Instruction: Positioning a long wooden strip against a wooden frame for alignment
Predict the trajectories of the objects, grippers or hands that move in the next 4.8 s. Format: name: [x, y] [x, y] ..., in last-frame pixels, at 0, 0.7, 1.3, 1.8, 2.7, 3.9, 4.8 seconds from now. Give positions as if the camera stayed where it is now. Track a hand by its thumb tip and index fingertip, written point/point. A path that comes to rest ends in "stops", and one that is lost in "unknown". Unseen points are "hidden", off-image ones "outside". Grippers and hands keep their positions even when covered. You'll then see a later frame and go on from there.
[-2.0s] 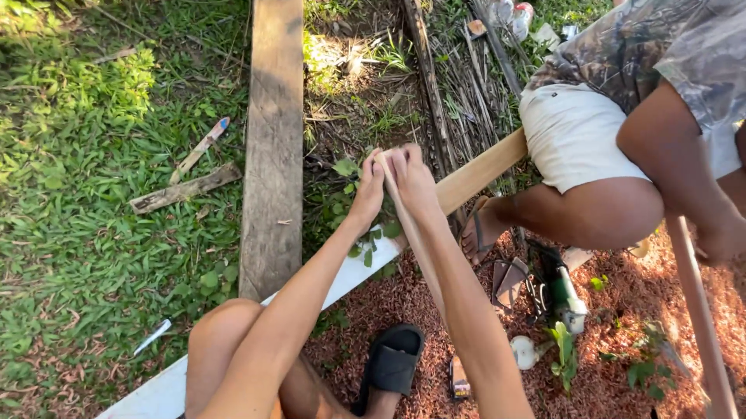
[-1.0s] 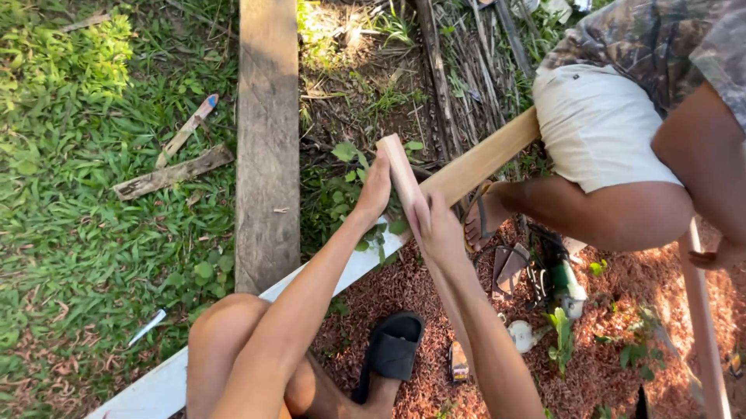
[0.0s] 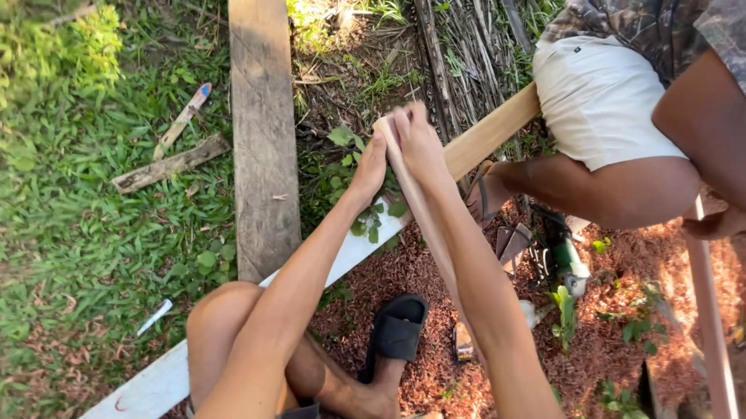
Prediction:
long pinkish wooden strip: [443, 258] [435, 246] [443, 269] [470, 303] [460, 272] [514, 361] [497, 389]
small piece of maroon sandpaper: [394, 128] [386, 121] [395, 147] [433, 213] [430, 180] outside outside
left hand: [380, 130]/[387, 127] [379, 130]/[397, 127] [378, 130]/[399, 132] [388, 133]/[391, 132] [426, 144]/[394, 131] [412, 155]/[410, 149] [460, 239]/[437, 212]
right hand: [393, 128]/[398, 120] [379, 114]/[390, 112] [390, 142]/[399, 144] [431, 212]/[437, 208] [434, 173]/[439, 177] [543, 407]/[536, 402] outside

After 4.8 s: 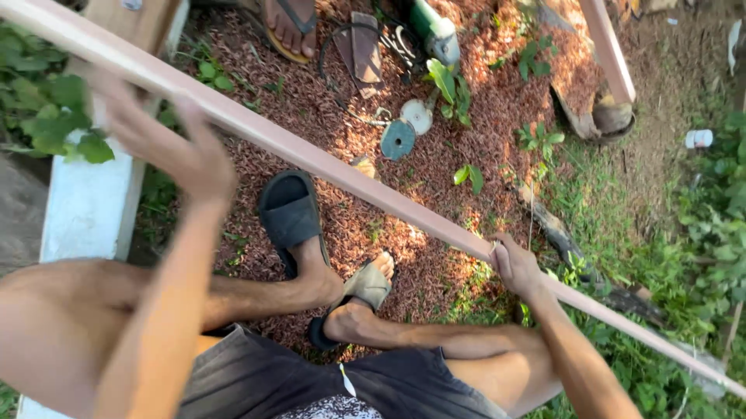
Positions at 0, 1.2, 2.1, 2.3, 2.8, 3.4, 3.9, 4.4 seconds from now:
long pinkish wooden strip: [402, 209] [386, 219] [343, 189] [323, 202] [327, 205] [288, 178] [260, 159] [356, 203]
small piece of maroon sandpaper: [495, 256] [155, 84] [413, 227] [398, 238] [394, 237] [310, 192] [282, 166] [433, 244]
left hand: [167, 89]/[95, 69] [112, 80]/[170, 77] [159, 64]/[174, 85] [136, 111]/[161, 107] [100, 108]/[181, 119] [119, 106]/[197, 111] [134, 102]/[200, 108] [122, 97]/[194, 110]
right hand: [497, 249]/[490, 238] [145, 75]/[161, 64] [416, 204]/[422, 204] [398, 210]/[399, 217] [393, 217]/[397, 220] [297, 180]/[306, 170] [263, 161]/[272, 146] [416, 233]/[416, 218]

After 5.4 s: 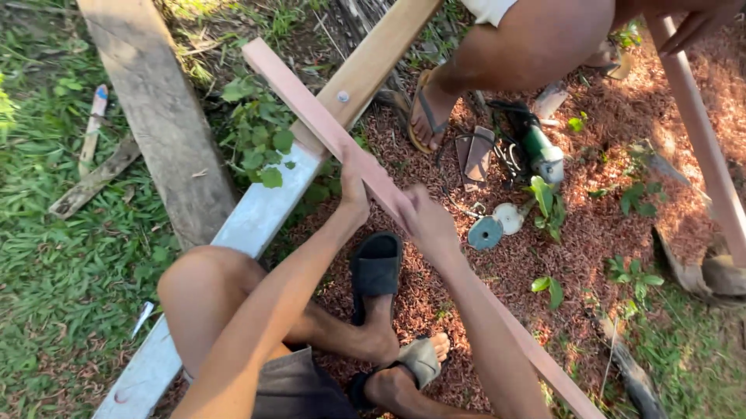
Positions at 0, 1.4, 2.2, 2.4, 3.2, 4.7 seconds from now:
long pinkish wooden strip: [490, 300] [455, 262] [442, 250] [414, 221] [413, 220] [434, 253]
small piece of maroon sandpaper: [404, 211] [492, 304] [490, 307] [426, 240] [432, 235] [476, 280]
left hand: [343, 145]/[369, 160] [281, 63]/[279, 60] [276, 65]/[268, 60] [276, 65]/[268, 57] [275, 65]/[262, 60] [279, 74]/[247, 47]
right hand: [402, 214]/[411, 209] [479, 291]/[482, 283] [473, 291]/[476, 282] [414, 238]/[430, 243] [427, 226]/[432, 229] [465, 271]/[471, 261]

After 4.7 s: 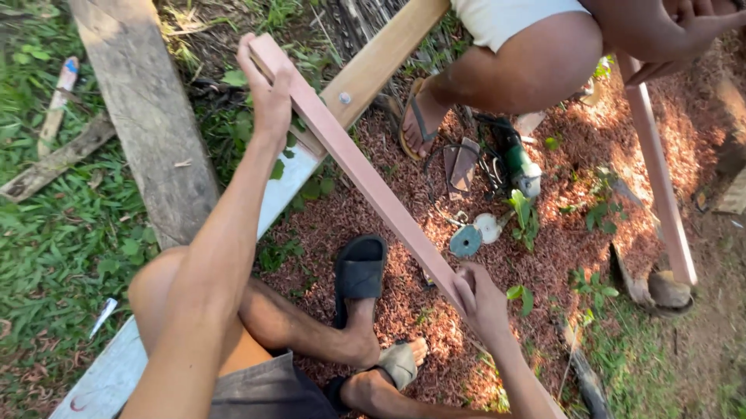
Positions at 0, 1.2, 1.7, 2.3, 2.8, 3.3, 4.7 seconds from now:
long pinkish wooden strip: [429, 258] [332, 161] [356, 174] [351, 192] [342, 180] [328, 173] [408, 231]
small piece of maroon sandpaper: [465, 286] [277, 78] [370, 181] [286, 90] [264, 83] [249, 80] [299, 133]
left hand: [284, 69]/[254, 38] [240, 45]/[235, 28] [240, 49]/[236, 29] [241, 56]/[236, 32] [243, 56]/[237, 33] [238, 45]/[236, 28] [248, 58]/[243, 39]
right hand: [455, 277]/[459, 267] [277, 76]/[289, 68] [362, 173]/[365, 161] [274, 98]/[287, 70] [267, 100]/[260, 72] [276, 121]/[253, 86] [298, 145]/[293, 111]

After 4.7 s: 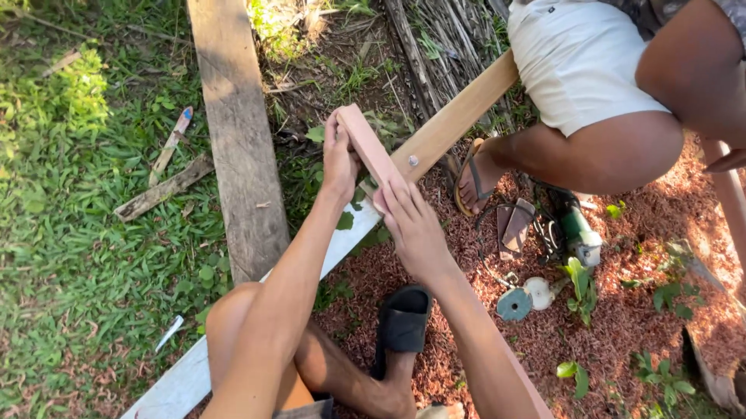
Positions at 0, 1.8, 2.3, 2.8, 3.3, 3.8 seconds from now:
long pinkish wooden strip: [472, 300] [510, 349] outside outside outside outside
small piece of maroon sandpaper: [382, 200] [520, 379] hidden hidden hidden hidden
right hand: [381, 211]/[379, 180] [521, 412]/[518, 366] [478, 340]/[475, 324] [511, 382]/[502, 366] outside outside

